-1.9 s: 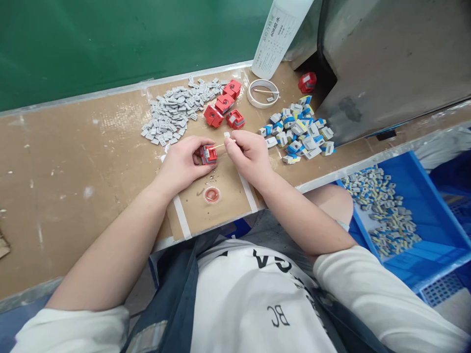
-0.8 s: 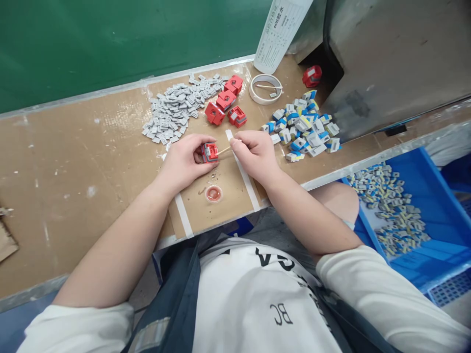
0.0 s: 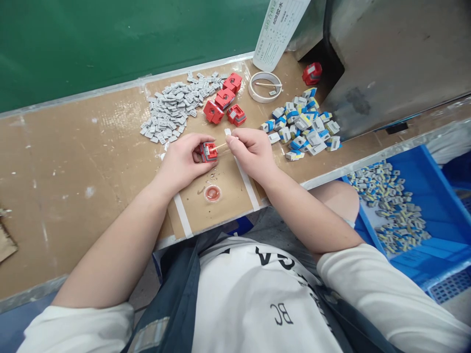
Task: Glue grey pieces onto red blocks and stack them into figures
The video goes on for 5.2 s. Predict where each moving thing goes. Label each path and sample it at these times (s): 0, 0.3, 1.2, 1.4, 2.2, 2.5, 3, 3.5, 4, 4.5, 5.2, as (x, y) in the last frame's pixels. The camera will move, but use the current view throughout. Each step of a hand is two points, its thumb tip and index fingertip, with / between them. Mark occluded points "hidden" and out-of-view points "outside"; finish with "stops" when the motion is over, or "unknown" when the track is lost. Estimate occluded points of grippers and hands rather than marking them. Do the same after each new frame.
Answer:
red block with grey trim: (208, 151) (209, 151) (205, 145) (200, 141) (184, 131) (184, 129) (196, 136) (191, 133) (193, 135) (186, 128) (188, 129)
thin wooden glue stick: (220, 146) (220, 150) (220, 187) (216, 187) stops
white, blue and yellow toy piece: (274, 137) (274, 137) (274, 137) (274, 137) (235, 111) (201, 111) (202, 128) (206, 126) (207, 131) (222, 124) (219, 144)
left hand: (216, 163)/(215, 144) (216, 163)/(215, 143) (216, 158)/(211, 137) (215, 155)/(207, 131) (205, 148)/(193, 116) (202, 141)/(186, 113) (202, 144)/(194, 126) (205, 144)/(192, 127) (205, 145)/(193, 130) (200, 139)/(186, 122) (202, 139)/(187, 121)
right hand: (223, 137)/(243, 152) (224, 140)/(245, 153) (219, 174)/(244, 179) (211, 190)/(230, 188) (231, 118)/(228, 110) (201, 110)/(204, 103) (204, 123)/(192, 116) (207, 121)/(197, 113) (206, 125)/(197, 124) (221, 111)/(213, 120) (211, 191)/(240, 185)

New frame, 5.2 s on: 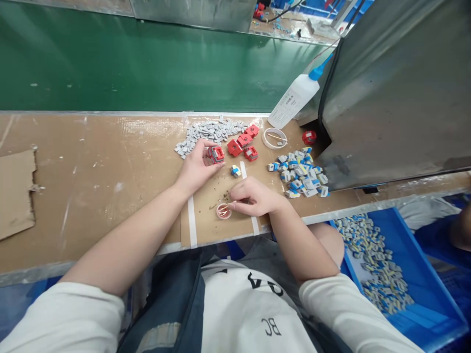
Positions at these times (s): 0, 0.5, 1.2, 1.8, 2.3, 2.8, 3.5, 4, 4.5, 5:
red block with grey trim: (216, 155) (219, 161) (223, 166) (219, 159) (221, 159) (225, 164) (223, 166) (225, 158) (223, 178) (226, 191)
thin wooden glue stick: (227, 208) (241, 177) (237, 167) (227, 206) (227, 206) (227, 206) (227, 206) (227, 206) (227, 206) hidden
white, blue and yellow toy piece: (235, 172) (235, 172) (235, 172) (236, 171) (251, 156) (238, 159) (235, 163) (225, 145) (222, 166) (223, 180)
left hand: (224, 165)/(216, 149) (226, 170)/(221, 155) (228, 174)/(224, 160) (227, 170)/(220, 153) (231, 170)/(223, 154) (231, 176)/(228, 161) (228, 178)/(226, 164) (220, 153)/(221, 168) (228, 186)/(213, 168) (240, 202)/(206, 186)
right hand: (227, 207)/(250, 207) (247, 170)/(264, 184) (240, 166)/(256, 178) (231, 181)/(236, 173) (247, 163)/(245, 151) (233, 169)/(235, 154) (228, 172)/(230, 158) (217, 169)/(217, 144) (218, 184)/(218, 162) (222, 202)/(230, 184)

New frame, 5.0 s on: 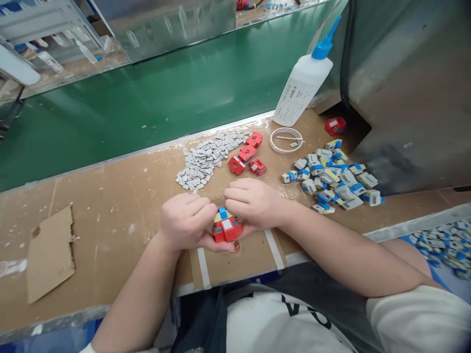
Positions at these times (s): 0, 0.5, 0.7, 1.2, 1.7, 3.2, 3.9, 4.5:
red block with grey trim: (227, 230) (227, 233) (225, 233) (227, 240) (229, 242) (228, 245) (226, 240) (224, 234)
white, blue and yellow toy piece: (223, 215) (223, 217) (222, 217) (224, 223) (227, 225) (226, 227) (221, 223) (220, 219)
left hand: (241, 248)/(203, 227) (239, 251)/(205, 227) (234, 253)/(208, 225) (241, 257)/(212, 231) (244, 259)/(214, 231) (245, 263)/(207, 238) (241, 252)/(202, 235) (241, 250)/(202, 232)
right hand: (222, 246)/(234, 215) (222, 242)/(235, 216) (221, 245)/(234, 217) (225, 244)/(239, 223) (230, 243)/(240, 222) (227, 243)/(242, 223) (223, 244)/(234, 218) (222, 247)/(228, 216)

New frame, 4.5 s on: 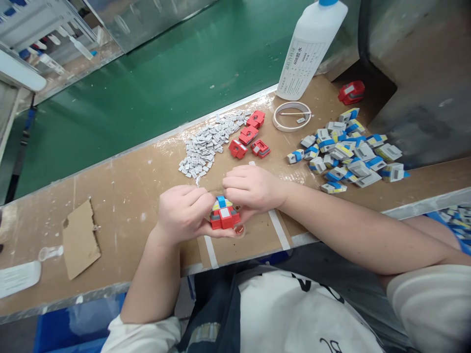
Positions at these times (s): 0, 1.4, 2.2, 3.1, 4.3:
red block with grey trim: (225, 218) (227, 216) (227, 213) (229, 214) (214, 186)
white, blue and yellow toy piece: (222, 203) (226, 202) (226, 199) (226, 200) (214, 175)
left hand: (241, 231)/(203, 216) (242, 228)/(209, 211) (242, 224)/(209, 211) (243, 225)/(207, 213) (225, 192)/(217, 170)
right hand: (224, 230)/(230, 200) (223, 225)/(234, 200) (225, 223)/(235, 198) (225, 222)/(235, 199) (219, 192)/(224, 180)

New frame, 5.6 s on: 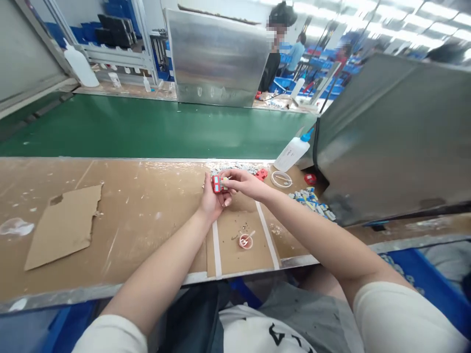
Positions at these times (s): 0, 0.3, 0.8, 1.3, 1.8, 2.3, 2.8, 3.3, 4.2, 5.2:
red block with grey trim: (216, 184) (225, 150) (239, 134) stops
thin wooden glue stick: (249, 236) (249, 236) (249, 236) (249, 236) (248, 235) (250, 239) (254, 239) (262, 226) (265, 206) (258, 206)
white, blue and yellow toy piece: (224, 183) (230, 149) (242, 129) stops
red block with grey trim: (250, 186) (250, 186) (250, 186) (253, 182) (243, 194) (243, 190) (241, 196) (244, 203) stops
left hand: (205, 166)/(231, 177) (207, 167)/(226, 170) (237, 181)/(240, 186) (243, 185)/(244, 182) (252, 203)/(250, 191) (248, 201)/(251, 186) (249, 206)/(250, 189) (251, 212)/(246, 202) (248, 212)/(246, 202) (245, 213)/(247, 203)
right hand: (221, 182)/(220, 183) (224, 150)/(228, 150) (231, 148)/(231, 146) (247, 190)/(246, 177) (251, 227)/(260, 234) (250, 233)/(262, 242) (257, 235)/(268, 245) (268, 220)/(276, 232) (273, 200)/(275, 217) (266, 199)/(267, 215)

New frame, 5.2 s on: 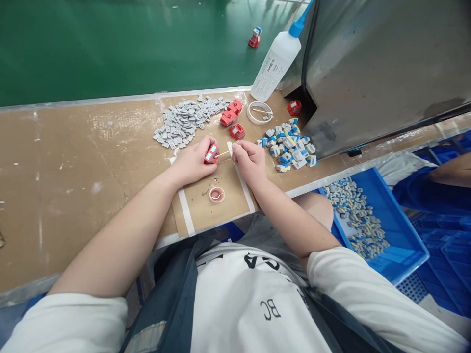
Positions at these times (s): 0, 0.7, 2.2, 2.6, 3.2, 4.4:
thin wooden glue stick: (224, 153) (219, 190) stops
red block with grey trim: (211, 154) (211, 154) (196, 148) (191, 142) (193, 145) (191, 149)
small flat grey piece: hidden hidden (206, 132) (218, 128) (200, 138) (198, 144)
left hand: (214, 165)/(215, 152) (218, 164)/(212, 154) (208, 154)/(200, 142) (205, 146)/(196, 137) (201, 147)/(192, 138) (195, 151)/(191, 139)
right hand: (233, 142)/(238, 163) (221, 158)/(239, 167) (206, 135)/(201, 133) (219, 134)/(218, 133) (199, 136)/(201, 139) (197, 144)/(199, 146)

